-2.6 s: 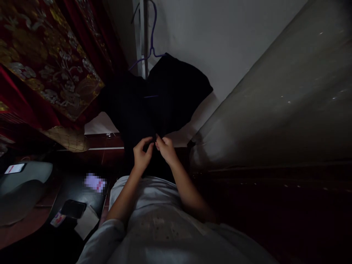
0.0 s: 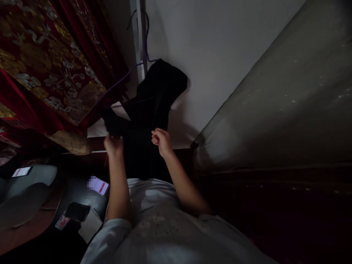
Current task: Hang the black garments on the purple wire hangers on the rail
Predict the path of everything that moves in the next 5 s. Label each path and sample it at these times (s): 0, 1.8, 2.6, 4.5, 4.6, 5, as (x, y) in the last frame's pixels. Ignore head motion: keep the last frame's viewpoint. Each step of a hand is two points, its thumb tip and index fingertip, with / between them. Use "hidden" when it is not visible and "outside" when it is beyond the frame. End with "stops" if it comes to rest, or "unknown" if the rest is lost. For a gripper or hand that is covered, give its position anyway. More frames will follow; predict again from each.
black garment: (149, 109) (156, 131) (154, 125) (174, 85) (174, 84) (137, 138)
purple wire hanger: (143, 77) (143, 77) (164, 67) (181, 9) (183, 7) (105, 82)
left hand: (108, 123)/(117, 126) (136, 139)/(134, 139) (120, 114)/(117, 120) (128, 54)/(124, 39) (126, 55)/(124, 43) (125, 110)/(126, 99)
right hand: (152, 131)/(156, 136) (167, 83)/(162, 95) (185, 93)/(196, 97) unknown

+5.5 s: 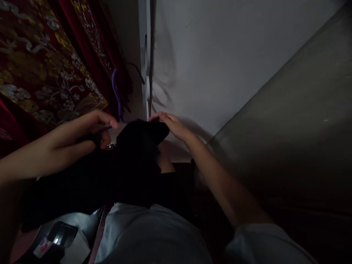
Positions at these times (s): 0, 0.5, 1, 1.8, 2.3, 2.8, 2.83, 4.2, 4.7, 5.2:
black garment: (113, 169) (150, 116) (145, 106) (153, 121) (151, 122) (143, 124) (142, 125) (159, 128) (163, 152) (153, 166)
purple wire hanger: (118, 117) (131, 82) (150, 67) (148, 95) stops
left hand: (106, 130)/(113, 125) (110, 111)/(108, 97) (142, 142)/(143, 127) (150, 170)/(138, 157) (153, 169)/(155, 171) (151, 162)/(151, 165) (151, 160)/(151, 162) (140, 147)/(141, 152) (146, 145)/(147, 147) (137, 143)/(152, 143)
right hand: (157, 113)/(151, 119) (193, 67)/(192, 76) (222, 68)/(211, 75) (147, 167)/(152, 167) (152, 168)/(154, 171) (164, 87)/(163, 106) (164, 86)/(162, 106) (167, 148)/(169, 153) (188, 149)/(186, 148) (147, 158)/(145, 155)

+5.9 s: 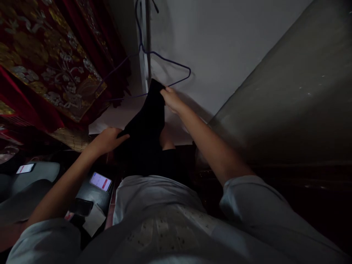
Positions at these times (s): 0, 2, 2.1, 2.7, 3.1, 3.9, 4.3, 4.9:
black garment: (146, 128) (155, 95) (155, 96) (158, 80) (135, 111) (124, 136) (138, 127) (155, 119)
purple wire hanger: (144, 71) (142, 52) (142, 51) (116, 48) (74, 44) (106, 111) (128, 93) (147, 84)
left hand: (129, 136)/(122, 140) (105, 98)/(104, 100) (105, 99)/(104, 100) (116, 86)/(110, 80) unknown

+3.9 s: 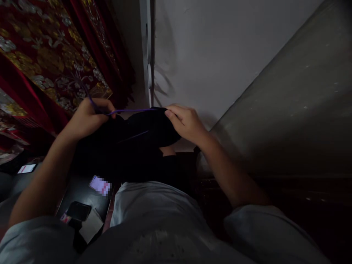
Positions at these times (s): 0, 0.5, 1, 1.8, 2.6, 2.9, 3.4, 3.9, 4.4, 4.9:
black garment: (127, 139) (140, 131) (156, 125) (160, 111) (154, 108) (153, 108) (153, 109) (155, 107) (162, 108) (152, 101)
purple wire hanger: (113, 116) (134, 101) (152, 95) (156, 79) stops
left hand: (105, 120)/(112, 119) (130, 105)/(136, 105) (129, 106)/(124, 86) (156, 147)/(154, 146) (154, 154)/(158, 152) (155, 153)/(152, 149) (155, 154)/(156, 155) (159, 158)/(159, 160) (163, 104)/(162, 95) unknown
right hand: (165, 112)/(160, 116) (161, 120)/(151, 116) (214, 99)/(212, 110) (191, 95)/(191, 101) (157, 150)/(157, 154) (153, 151)/(155, 154) (157, 151)/(157, 155) (168, 83)/(167, 91) (166, 89)/(167, 101) (164, 119)/(165, 124)

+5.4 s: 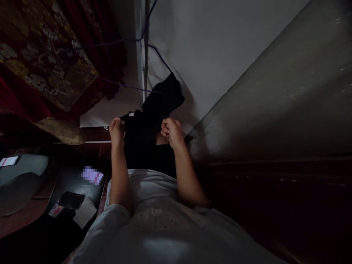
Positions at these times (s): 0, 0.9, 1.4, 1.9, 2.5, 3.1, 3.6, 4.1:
black garment: (150, 117) (160, 151) (157, 113) (155, 113) (142, 110) (160, 106) (164, 101) (159, 99)
purple wire hanger: (135, 62) (135, 62) (135, 62) (175, 47) (174, 50) (156, 53) (148, 53) (148, 53)
left hand: (120, 114)/(121, 119) (161, 146)/(153, 153) (123, 137)/(121, 134) (105, 121)/(107, 123) (89, 83)/(100, 88) (115, 71)/(122, 57) (116, 60)/(115, 69) (113, 53)/(113, 59)
right hand: (162, 119)/(163, 126) (174, 157)/(186, 152) (181, 73)/(176, 74) (181, 80)/(191, 84) (178, 83)/(187, 90) (212, 78)/(220, 55) unknown

